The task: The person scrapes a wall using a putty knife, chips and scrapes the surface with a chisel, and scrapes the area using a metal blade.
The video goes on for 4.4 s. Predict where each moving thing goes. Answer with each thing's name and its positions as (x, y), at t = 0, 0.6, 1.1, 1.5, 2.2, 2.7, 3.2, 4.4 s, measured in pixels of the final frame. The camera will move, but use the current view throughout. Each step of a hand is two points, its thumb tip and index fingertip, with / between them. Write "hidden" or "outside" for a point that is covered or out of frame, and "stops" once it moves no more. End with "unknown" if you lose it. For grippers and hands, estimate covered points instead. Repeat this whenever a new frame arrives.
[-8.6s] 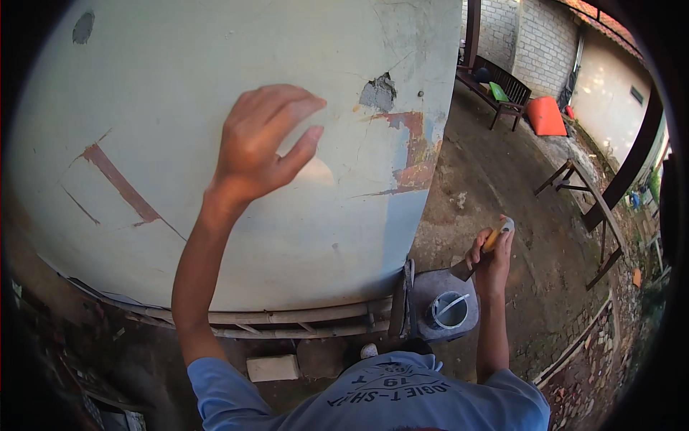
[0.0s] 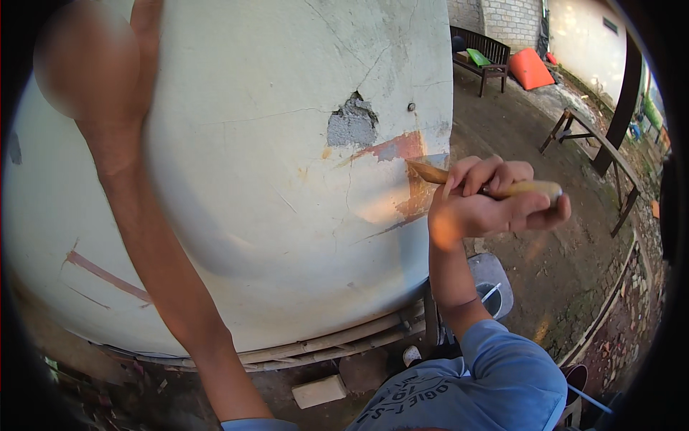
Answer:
putty knife with yellow wooden handle: (482, 185) (496, 191) (480, 181) (471, 177) (509, 194) (509, 191) (467, 180) (500, 303)
right hand: (561, 206)/(566, 186) (567, 199)/(571, 182) (549, 185)/(556, 170) (549, 187)/(558, 179) (552, 205)/(562, 191) (567, 200)/(574, 185) (509, 175)/(525, 163) (526, 274)/(517, 275)

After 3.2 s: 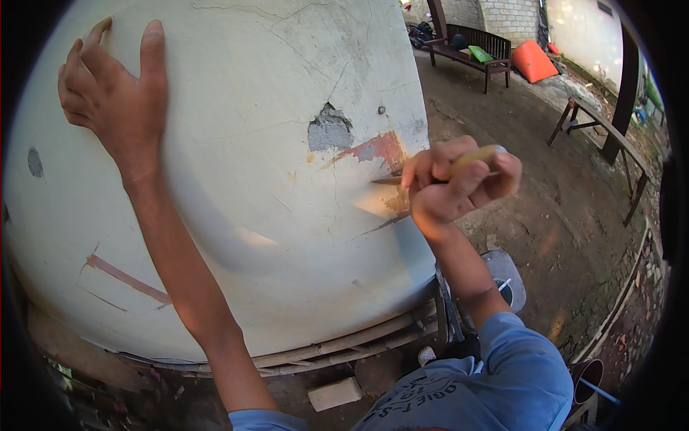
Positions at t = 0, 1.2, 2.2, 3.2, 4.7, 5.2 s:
putty knife with yellow wooden handle: (439, 173) (505, 298) (433, 250) (422, 232) (422, 219) (421, 217)
left hand: (164, 30)/(115, 17) (414, 319)/(417, 307) (428, 241)/(434, 252) (423, 240)/(398, 211) (419, 229)/(400, 204) (416, 226)/(395, 203)
right hand: (479, 165)/(496, 153) (531, 269)/(522, 270) (447, 238)/(448, 234) (424, 204)/(414, 208) (418, 197)/(407, 205) (417, 189)/(408, 200)

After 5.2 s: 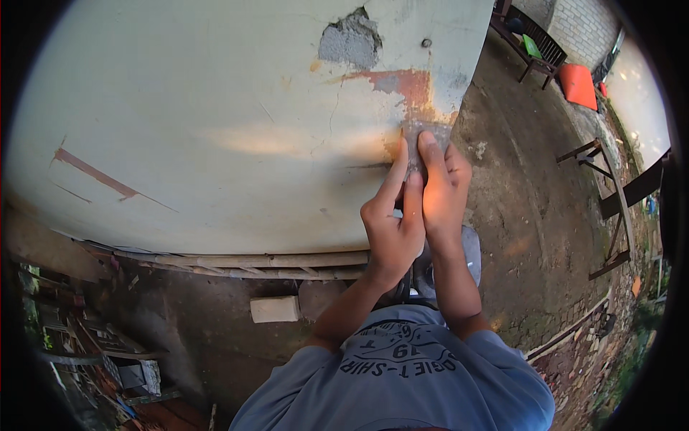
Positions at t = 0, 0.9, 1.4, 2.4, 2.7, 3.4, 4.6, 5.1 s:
putty knife with yellow wooden handle: (421, 172) (414, 191) (411, 193) (417, 180) (417, 178) (419, 184) (424, 170) (418, 189)
left hand: (412, 180)/(399, 146) (405, 193)/(397, 163) (404, 195)/(397, 168) (408, 178)/(398, 149) (411, 174)/(403, 145) (409, 179)/(400, 152) (408, 164)/(399, 137) (407, 180)/(397, 155)
right hand: (429, 142)/(414, 149) (420, 157)/(406, 168) (419, 162)/(405, 168) (424, 142)/(407, 150) (423, 141)/(406, 146) (427, 140)/(414, 155) (429, 121)/(418, 145) (426, 152)/(412, 163)

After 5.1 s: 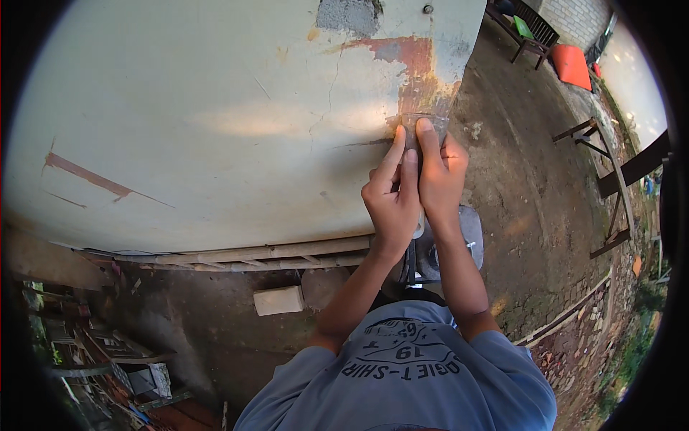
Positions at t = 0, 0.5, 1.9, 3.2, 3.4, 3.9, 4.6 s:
putty knife with yellow wooden handle: (420, 164) (407, 191) (487, 105) (524, 119) (512, 117) (523, 114) (494, 108)
left hand: (408, 155)/(395, 130) (395, 189)/(398, 181) (312, 172)/(298, 179) (316, 170)/(306, 172) stops
right hand: (426, 125)/(412, 137) (432, 211)/(449, 192) (605, 179)/(522, 98) (613, 264)/(564, 137) (587, 256)/(520, 117) (621, 270)/(596, 177) (598, 239)/(526, 129)

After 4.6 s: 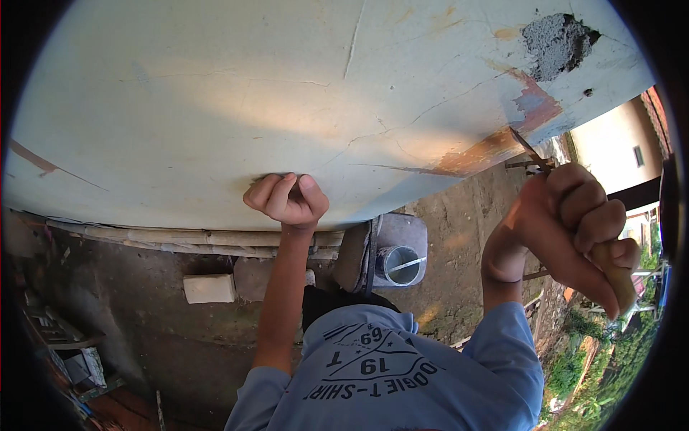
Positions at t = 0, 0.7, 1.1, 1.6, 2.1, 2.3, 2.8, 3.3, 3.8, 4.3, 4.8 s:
putty knife with yellow wooden handle: (571, 196) (538, 202) (552, 223) (553, 215) (542, 201) (562, 222) (580, 219) (551, 242) (560, 232) (557, 232) (568, 223)
left hand: (305, 174)/(290, 175) (296, 178)/(283, 180) (293, 177)/(278, 178) (291, 176)/(278, 178) (295, 174)/(281, 175) stops
right hand: (607, 323)/(613, 253) (578, 291)/(590, 241) (577, 304)/(592, 267) (579, 300)/(604, 257) (576, 286)/(592, 239) (585, 306)/(612, 260) (611, 250)/(631, 205) (557, 330)/(570, 268) (555, 322)/(553, 241) (557, 326)/(561, 253) (547, 324)/(563, 235)

